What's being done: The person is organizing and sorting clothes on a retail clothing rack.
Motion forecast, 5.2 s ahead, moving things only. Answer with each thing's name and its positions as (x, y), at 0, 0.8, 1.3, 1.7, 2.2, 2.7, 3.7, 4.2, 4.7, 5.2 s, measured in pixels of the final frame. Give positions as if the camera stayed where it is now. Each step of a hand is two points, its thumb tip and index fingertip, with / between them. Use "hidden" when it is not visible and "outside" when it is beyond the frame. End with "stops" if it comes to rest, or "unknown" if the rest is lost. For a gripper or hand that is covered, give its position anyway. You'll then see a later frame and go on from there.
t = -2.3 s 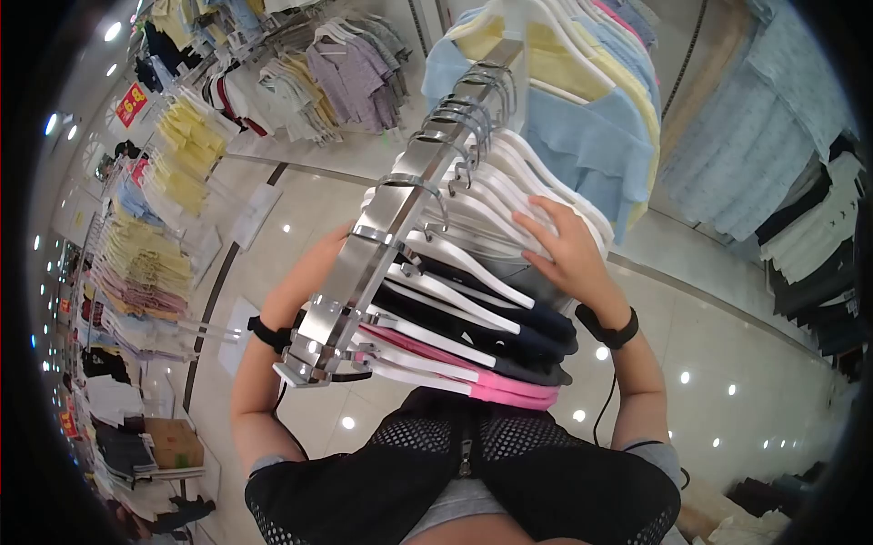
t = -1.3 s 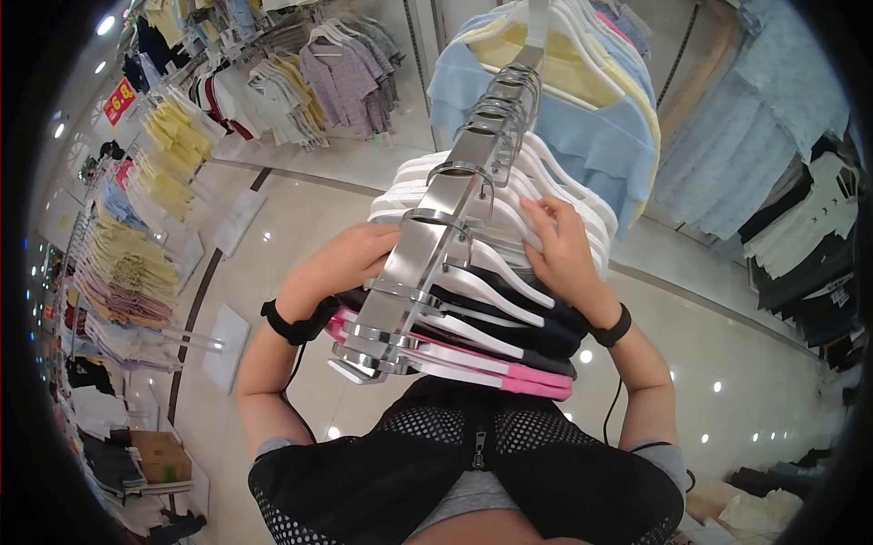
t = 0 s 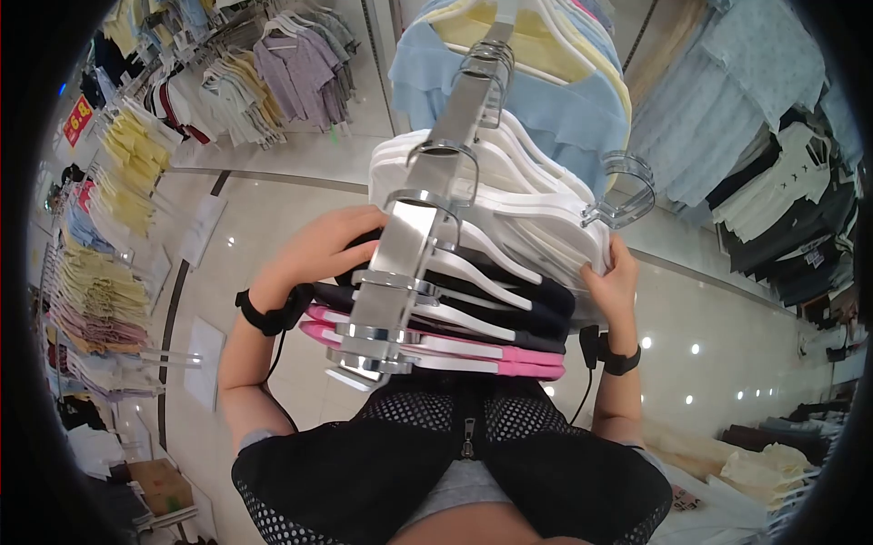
bunch of white T-shirts on hangers: (539, 238) (585, 318) (620, 348) (610, 337) (601, 327) (633, 343) (502, 354) (430, 325) (422, 329) (440, 345)
navy T-shirts on hangers: (511, 283) (497, 294) (487, 259) (550, 244) stops
bunch of pink and gray T-shirts: (491, 352) (491, 352) (491, 352) (491, 352) (483, 344) (486, 287) (474, 278) stops
left hand: (379, 245)/(388, 223) (406, 236)/(403, 213) (434, 154)/(433, 149) (381, 283)/(378, 242) (398, 300)/(400, 278) (413, 178)/(409, 175) (405, 313)/(387, 255) (369, 343)/(351, 284) (374, 323)/(383, 284) (388, 311)/(383, 289)
right hand: (584, 261)/(597, 244) (627, 338)/(638, 327) (655, 362)/(665, 354) (652, 349)/(660, 338) (647, 332)/(653, 320) (672, 357)/(677, 346) (581, 364)/(579, 342) (496, 336)/(492, 299) (457, 355)/(458, 314) (520, 347)/(518, 319)

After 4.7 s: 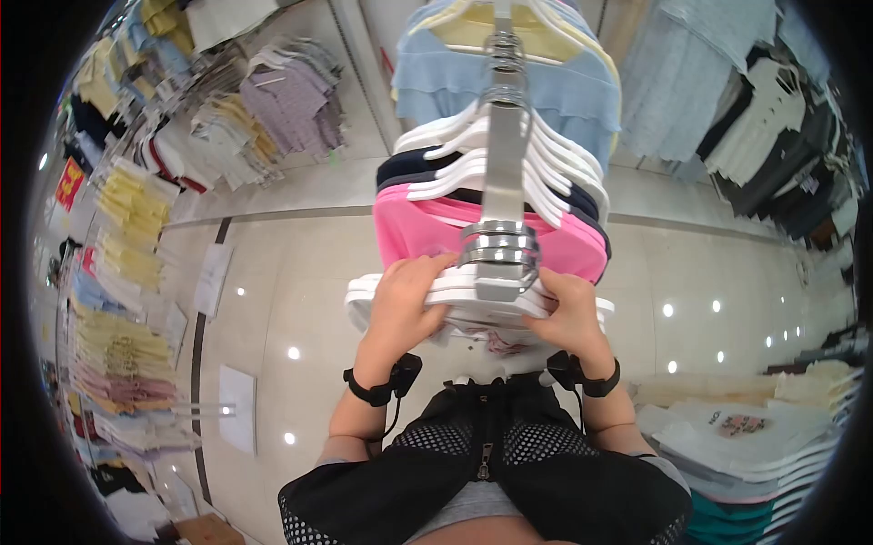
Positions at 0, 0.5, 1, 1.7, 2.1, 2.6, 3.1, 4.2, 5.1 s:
bunch of white T-shirts on hangers: (480, 302) (497, 318) (504, 337) (511, 324) (504, 332) (499, 326) (522, 322) (487, 312) (501, 321)
bunch of white T-shirts on hangers: (552, 150) (552, 150) (552, 150) (517, 141) (507, 138) (559, 127) (622, 225) (610, 395) (609, 243)
navy T-shirts on hangers: (406, 166) (406, 166) (406, 166) (406, 166) (406, 166) (406, 166) (406, 166) (609, 201) (412, 142)
bunch of pink and gray T-shirts: (471, 229) (471, 229) (471, 229) (471, 229) (471, 229) (471, 229) (471, 229) (528, 214) (460, 189)
left hand: (443, 296)/(450, 253) (455, 281)/(446, 261) (435, 276)/(416, 267) (442, 263)/(422, 272) (430, 269)/(407, 268) (412, 300)/(403, 286) (444, 311)/(452, 273) (504, 130)/(486, 112) (454, 316)/(458, 260)
right hand: (527, 309)/(522, 268) (583, 287)/(576, 260) (588, 162)/(586, 134) (553, 150)/(544, 118) (537, 139)/(531, 116) (600, 121)/(593, 94) (665, 247)/(673, 227) (648, 396)/(661, 382) (675, 227)/(665, 200)

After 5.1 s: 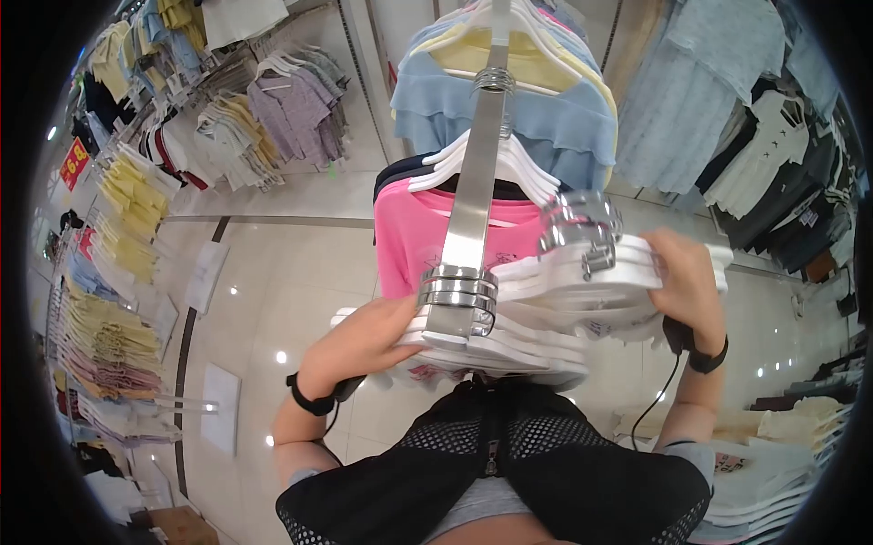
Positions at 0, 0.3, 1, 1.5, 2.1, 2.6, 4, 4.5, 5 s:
bunch of white T-shirts on hangers: (477, 352) (480, 353) (468, 351) (475, 364) (467, 345) (460, 360) (441, 394) (447, 396) (440, 410)
bunch of white T-shirts on hangers: (587, 286) (539, 261) (470, 296) (564, 345) stops
white T-shirt with green print: hidden hidden hidden hidden hidden hidden (485, 387) (491, 384) (487, 406)
left hand: (424, 348)/(432, 294) (421, 340)/(431, 305) (415, 328)/(434, 295) (419, 320)/(438, 288) (408, 325)/(396, 313) (386, 324)/(391, 330) (356, 312)/(379, 324) (351, 310)/(371, 330) (343, 313)/(362, 316)
right hand: (657, 272)/(649, 244) (610, 234)/(599, 203) (514, 301)/(515, 255) (586, 345)/(595, 314) (554, 395)/(559, 374) (530, 416)/(544, 390) (530, 438)/(531, 411) (552, 420)/(546, 401) (536, 452)/(529, 431)

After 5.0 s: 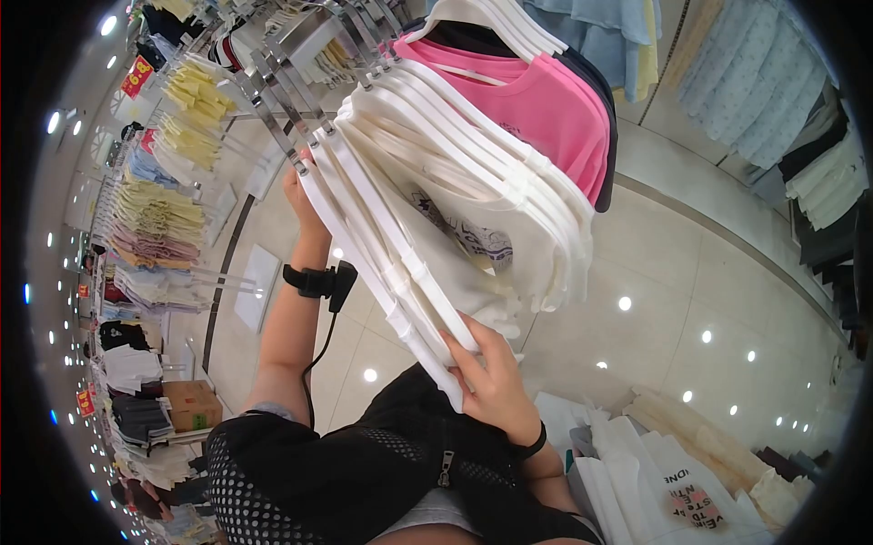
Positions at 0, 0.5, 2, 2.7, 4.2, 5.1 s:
bunch of white T-shirts on hangers: (393, 286) (408, 276) (410, 277) (399, 267) (390, 245) (410, 230)
bunch of white T-shirts on hangers: (484, 204) (484, 204) (484, 204) (492, 196) (496, 169) (496, 169)
white T-shirt with green print: (406, 275) (426, 259) (437, 257) (417, 262) (410, 214) (524, 286)
left hand: (300, 150)/(320, 157) (316, 137)/(340, 149) (310, 157)/(325, 173) (308, 148)/(335, 157) (316, 147)/(340, 164) (319, 139)/(340, 150)
right hand: (458, 366)/(444, 327) (481, 344)/(495, 296) (499, 321)/(510, 306) (478, 334)/(477, 297) (437, 242)/(445, 225) (598, 335)/(610, 352)

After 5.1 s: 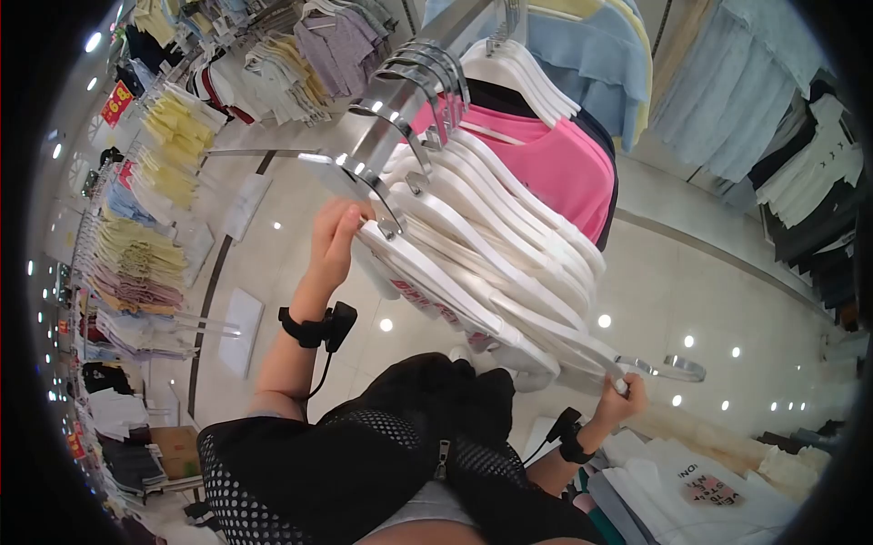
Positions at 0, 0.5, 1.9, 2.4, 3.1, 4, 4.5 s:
bunch of white T-shirts on hangers: (450, 297) (481, 308) (493, 332) (494, 325) (487, 316) (463, 354) (448, 321)
white T-shirt with green print: (539, 330) (589, 361) (614, 375) (623, 376) (615, 394) (603, 362) (529, 280)
left hand: (352, 207)/(370, 216) (361, 174)/(389, 185) (401, 213)/(408, 219) (386, 194)/(394, 155) (377, 199)/(393, 178) (373, 227)/(389, 213) (372, 232)/(393, 212)
right hand: (609, 366)/(621, 378) (635, 382)/(643, 394) (646, 405)/(651, 416) (651, 403)/(656, 414) (645, 421)/(652, 430) (674, 408)/(685, 410) (580, 318)/(597, 316)

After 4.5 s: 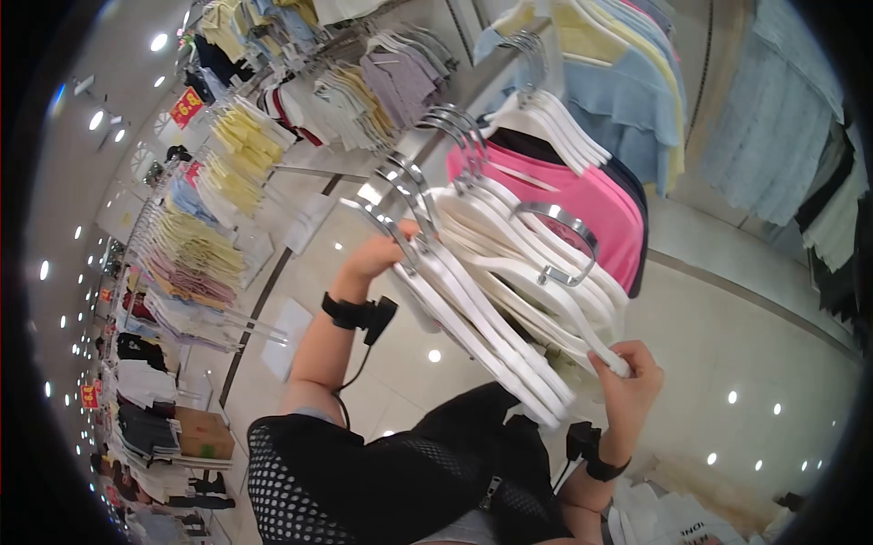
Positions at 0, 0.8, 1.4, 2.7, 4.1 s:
bunch of white T-shirts on hangers: (539, 245) (539, 245) (525, 245) (519, 267) (532, 242)
white T-shirt with green print: (546, 311) (497, 273) (518, 276) stops
left hand: (413, 255)/(434, 241) (408, 216)/(423, 236) (422, 203)/(425, 206) (406, 219)/(419, 184) (441, 243)/(446, 231)
right hand: (591, 350)/(608, 350) (543, 324)/(538, 290) (599, 303)/(583, 281) (561, 352)/(564, 328) (594, 273)/(605, 231)

